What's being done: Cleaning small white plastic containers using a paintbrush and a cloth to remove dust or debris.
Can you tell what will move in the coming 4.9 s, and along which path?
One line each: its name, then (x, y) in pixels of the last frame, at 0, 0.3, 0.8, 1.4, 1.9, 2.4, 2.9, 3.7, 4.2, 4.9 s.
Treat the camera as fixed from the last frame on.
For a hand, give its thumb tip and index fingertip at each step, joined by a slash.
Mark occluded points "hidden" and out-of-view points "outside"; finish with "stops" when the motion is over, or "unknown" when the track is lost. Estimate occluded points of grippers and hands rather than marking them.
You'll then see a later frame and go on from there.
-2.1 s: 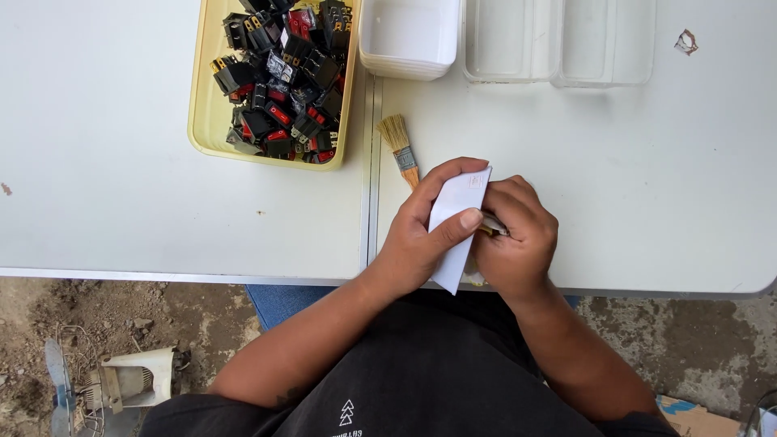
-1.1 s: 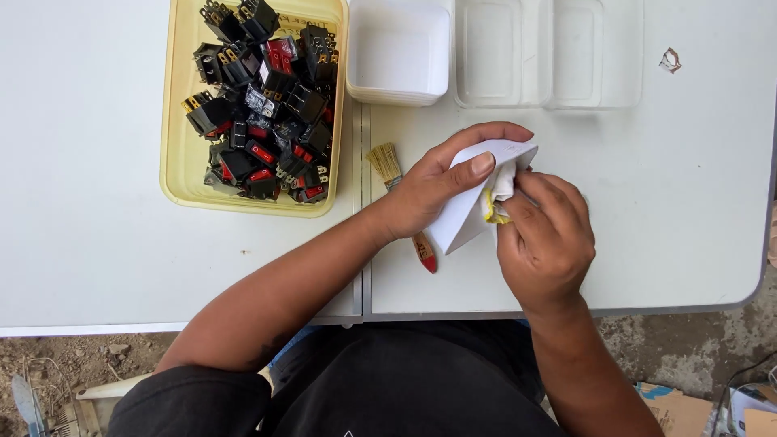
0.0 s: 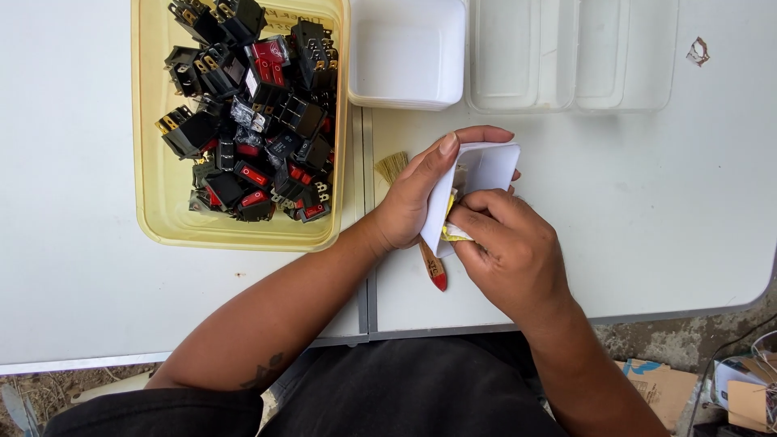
small white plastic container: (471, 191) (470, 198) (471, 202) (462, 194) (462, 192) (459, 199) (465, 210) (465, 202) stops
white cloth with yellow trim: (456, 222) (480, 203) (481, 207) (452, 229) (466, 224) (479, 196) (536, 218) (479, 180) (465, 227) (469, 227)
left hand: (459, 144)/(511, 133) (478, 161)/(518, 139) (474, 166)/(519, 144) (451, 152)/(506, 134) (461, 157)/(504, 132) (458, 160)/(506, 130) (438, 160)/(519, 144) (453, 137)/(520, 139) (446, 160)/(522, 154) (438, 157)/(519, 144)
right hand: (468, 213)/(453, 213) (489, 188)/(478, 182) (498, 202)/(476, 193) (454, 217)/(443, 211) (464, 209)/(459, 207) (473, 184)/(475, 189) (530, 220)/(551, 217) (486, 185)/(463, 180) (481, 262)/(471, 234) (479, 244)/(473, 212)

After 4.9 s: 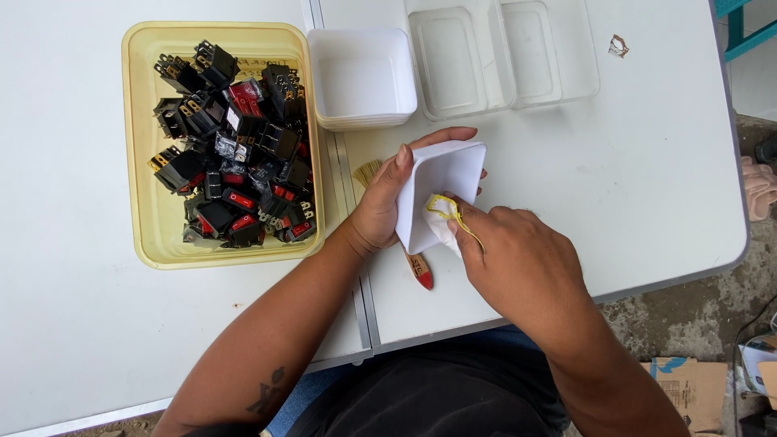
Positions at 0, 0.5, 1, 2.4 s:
white cloth with yellow trim: (447, 220) (454, 175) (435, 172) (455, 270)
left hand: (400, 148)/(473, 135) (406, 142)/(466, 130) (419, 143)/(462, 129) (406, 160)/(458, 128)
right hand: (458, 233)/(448, 206) (486, 184)/(474, 173) (446, 192)/(453, 163) (441, 240)/(434, 244)

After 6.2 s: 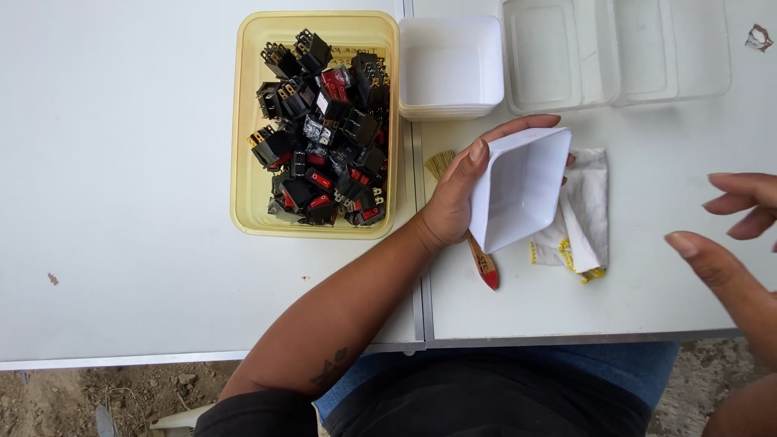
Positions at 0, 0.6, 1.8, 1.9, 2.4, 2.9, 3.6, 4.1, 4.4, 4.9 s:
small white plastic container: (520, 187) (523, 187) (526, 184) (531, 189) (528, 216) (532, 204) (535, 201) (544, 190) (558, 196) (541, 178)
white cloth with yellow trim: (575, 216) (600, 193) (693, 155) (687, 139) (566, 192) (573, 188) (602, 187) (571, 198) (605, 184) (589, 188)
left hand: (481, 152)/(552, 122) (486, 142)/(559, 120) (488, 135)/(560, 119) (498, 141)/(559, 125) (526, 167)/(558, 170) (517, 169)/(534, 99) (517, 179)/(551, 115) (490, 171)/(569, 119) (518, 193)/(576, 117) (504, 164)/(510, 167)

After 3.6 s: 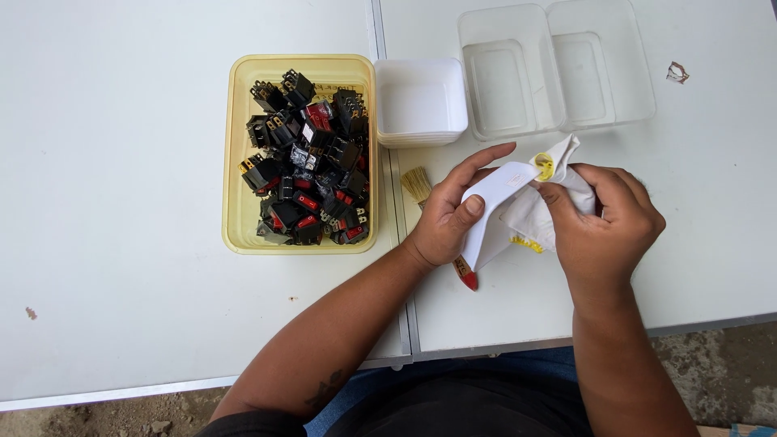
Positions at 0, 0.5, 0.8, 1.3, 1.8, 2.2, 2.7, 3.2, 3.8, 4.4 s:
small white plastic container: (495, 215) (498, 203) (511, 208) (499, 195) (509, 200) (494, 199) (502, 197) (535, 206) (521, 203) (530, 216)
white cloth with yellow trim: (545, 198) (522, 210) (548, 196) (535, 199) (649, 189) (569, 228) (597, 243) (619, 224) (569, 231) hidden
left hand: (477, 196)/(503, 141) (449, 187)/(515, 143) (474, 205)/(520, 141) (466, 183)/(472, 187) (469, 186)/(473, 191) (460, 180)/(463, 196) (465, 178)/(463, 197) (516, 260)/(512, 180) (528, 270)/(519, 157) (533, 271)/(534, 167)
right hand: (551, 175)/(572, 171) (515, 204)/(528, 186) (536, 179)/(556, 185) (531, 186)/(557, 194) (666, 191)/(672, 169) (570, 226)/(564, 206) (592, 237)/(602, 198) (590, 209)/(598, 197) (573, 224)/(567, 199) (524, 240)/(535, 236)

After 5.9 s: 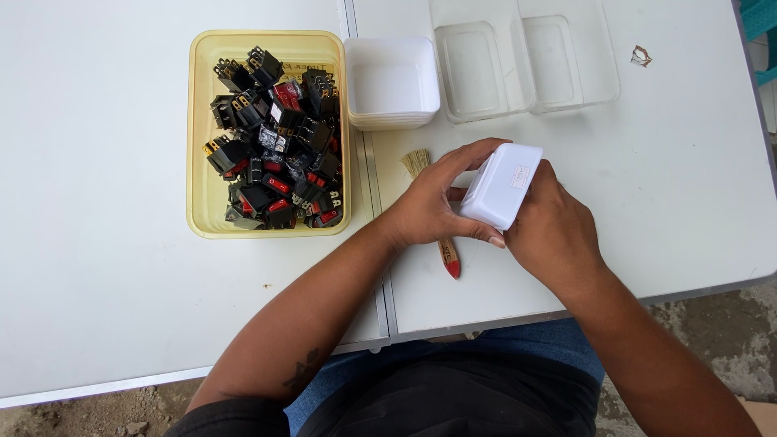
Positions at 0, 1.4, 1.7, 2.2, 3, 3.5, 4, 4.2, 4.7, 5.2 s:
small white plastic container: (501, 186) (496, 202) (505, 202) (507, 210) (521, 208) (508, 204) (504, 195) (504, 191) (494, 182) (493, 183)
white cloth with yellow trim: hidden (547, 197) (606, 196) (552, 215) (574, 204) (547, 203) (518, 227) (544, 178) (523, 190) (511, 184)
left hand: (504, 244)/(499, 136) (499, 257)/(513, 160) (499, 258)/(514, 161) (508, 253)/(522, 171) (510, 258)/(507, 159) (500, 251)/(502, 167) (497, 248)/(496, 164) (508, 243)/(500, 164) (511, 235)/(491, 160) (511, 239)/(488, 160)
right hand: (507, 209)/(522, 185) (547, 209)/(534, 188) (607, 175)/(618, 156) (505, 226)/(570, 172) (584, 208)/(578, 158) (563, 212)/(568, 200) (539, 231)/(507, 220) (552, 204)/(545, 165) (523, 208)/(532, 181) (512, 206)/(518, 179)

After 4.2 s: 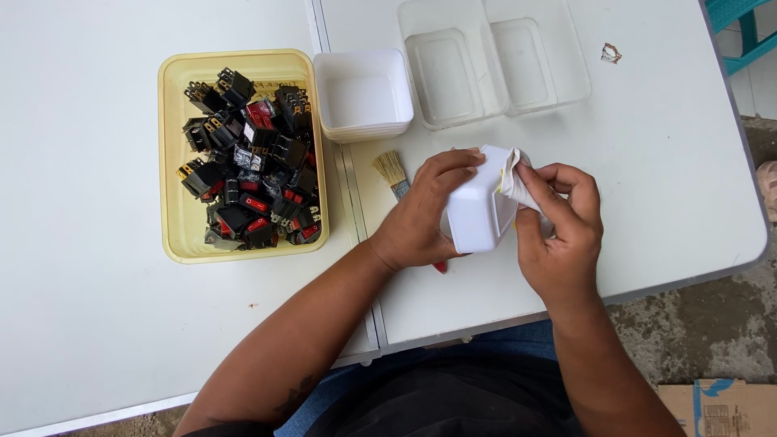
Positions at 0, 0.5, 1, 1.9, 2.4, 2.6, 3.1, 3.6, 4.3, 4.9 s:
small white plastic container: (483, 198) (472, 190) (471, 191) (464, 184) (469, 181) (467, 172) (466, 180) (461, 180) (475, 181) (472, 163)
white cloth with yellow trim: (520, 185) (500, 197) (487, 192) (479, 186) (508, 154) (460, 198) (504, 139) (472, 181) (559, 160) (601, 176)
left hand: (491, 249)/(476, 173) (493, 241)/(466, 169) (493, 245)/(464, 169) (489, 229)/(453, 162) (491, 229)/(453, 158) (487, 224)/(449, 161) (490, 225)/(452, 159) (488, 225)/(446, 161) (483, 230)/(449, 161) (461, 209)/(463, 174)
right hand: (530, 209)/(520, 172) (501, 215)/(508, 188) (490, 215)/(492, 188) (477, 207)/(477, 176) (501, 190)/(502, 159) (468, 223)/(466, 195) (500, 175)/(499, 146) (475, 206)/(471, 178) (586, 144)/(593, 117) (643, 174)/(641, 156)

